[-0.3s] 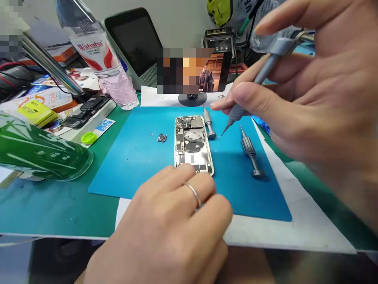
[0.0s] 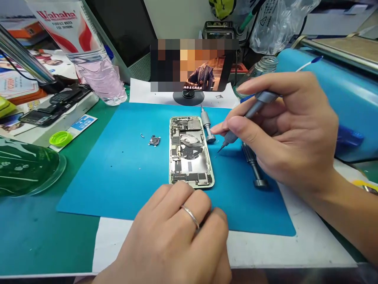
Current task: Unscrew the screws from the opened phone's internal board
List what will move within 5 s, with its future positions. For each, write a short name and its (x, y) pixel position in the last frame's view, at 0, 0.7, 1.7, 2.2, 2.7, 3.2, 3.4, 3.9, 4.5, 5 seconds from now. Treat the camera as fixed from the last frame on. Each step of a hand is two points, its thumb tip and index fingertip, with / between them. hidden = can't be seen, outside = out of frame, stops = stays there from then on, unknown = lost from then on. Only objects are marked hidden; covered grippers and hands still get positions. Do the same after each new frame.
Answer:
gray precision screwdriver: (245, 120) (239, 125) (248, 122) (249, 119) (247, 117) (246, 117) stops
left hand: (206, 208)/(218, 218) (208, 205)/(220, 189) (205, 209)/(226, 174) (214, 208)/(228, 174) (221, 208)/(230, 175) (222, 210)/(227, 176) (224, 211)/(227, 173) (226, 211)/(228, 167) (225, 211)/(227, 166) (227, 209)/(226, 165)
right hand: (223, 123)/(234, 100) (226, 134)/(225, 95) (223, 129)/(242, 81) (223, 126)/(248, 76) (223, 123)/(245, 75) (222, 122)/(243, 78) (220, 122)/(243, 78) (222, 120)/(239, 79) (221, 125)/(237, 82) (225, 118)/(238, 82)

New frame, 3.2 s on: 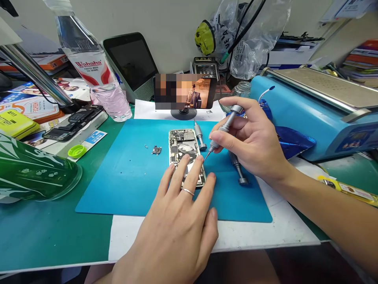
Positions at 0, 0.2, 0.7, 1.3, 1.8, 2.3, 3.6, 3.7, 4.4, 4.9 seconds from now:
left hand: (212, 202)/(216, 176) (213, 203)/(216, 173) (215, 203)/(215, 169) (215, 204)/(215, 168) (216, 202)/(214, 167) (214, 202)/(212, 167) (215, 203)/(213, 167) (215, 203)/(212, 168) (214, 203)/(211, 169) (207, 201)/(210, 171)

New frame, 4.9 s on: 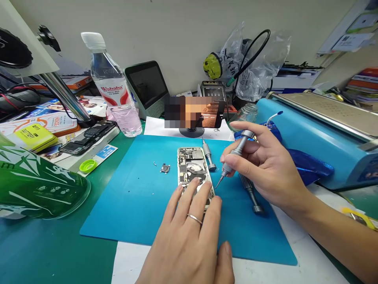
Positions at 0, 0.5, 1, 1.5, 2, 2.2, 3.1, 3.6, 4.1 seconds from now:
gray precision screwdriver: (235, 155) (225, 148) (230, 161) (229, 163) stops
left hand: (217, 231)/(220, 197) (185, 199)/(188, 195) (193, 202)/(198, 199) (192, 201)/(200, 203) (193, 201)/(201, 203) (195, 202)/(203, 202) (194, 199)/(204, 205) stops
right hand: (219, 154)/(227, 126) (212, 146)/(224, 117) (212, 160)/(227, 129) (210, 166)/(225, 132) (211, 164)/(225, 132) (209, 165)/(224, 132) (210, 169)/(221, 133) (210, 169)/(221, 133) (213, 169)/(223, 131)

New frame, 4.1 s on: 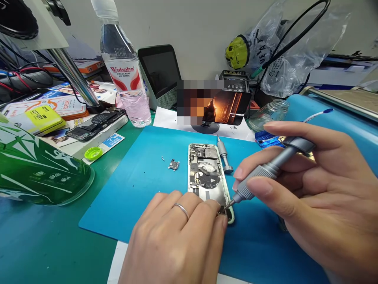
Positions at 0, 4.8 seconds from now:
gray precision screwdriver: (267, 172) (254, 188)
left hand: (210, 207)/(220, 213) (218, 229)/(226, 211)
right hand: (238, 175)/(266, 125) (247, 189)/(243, 171)

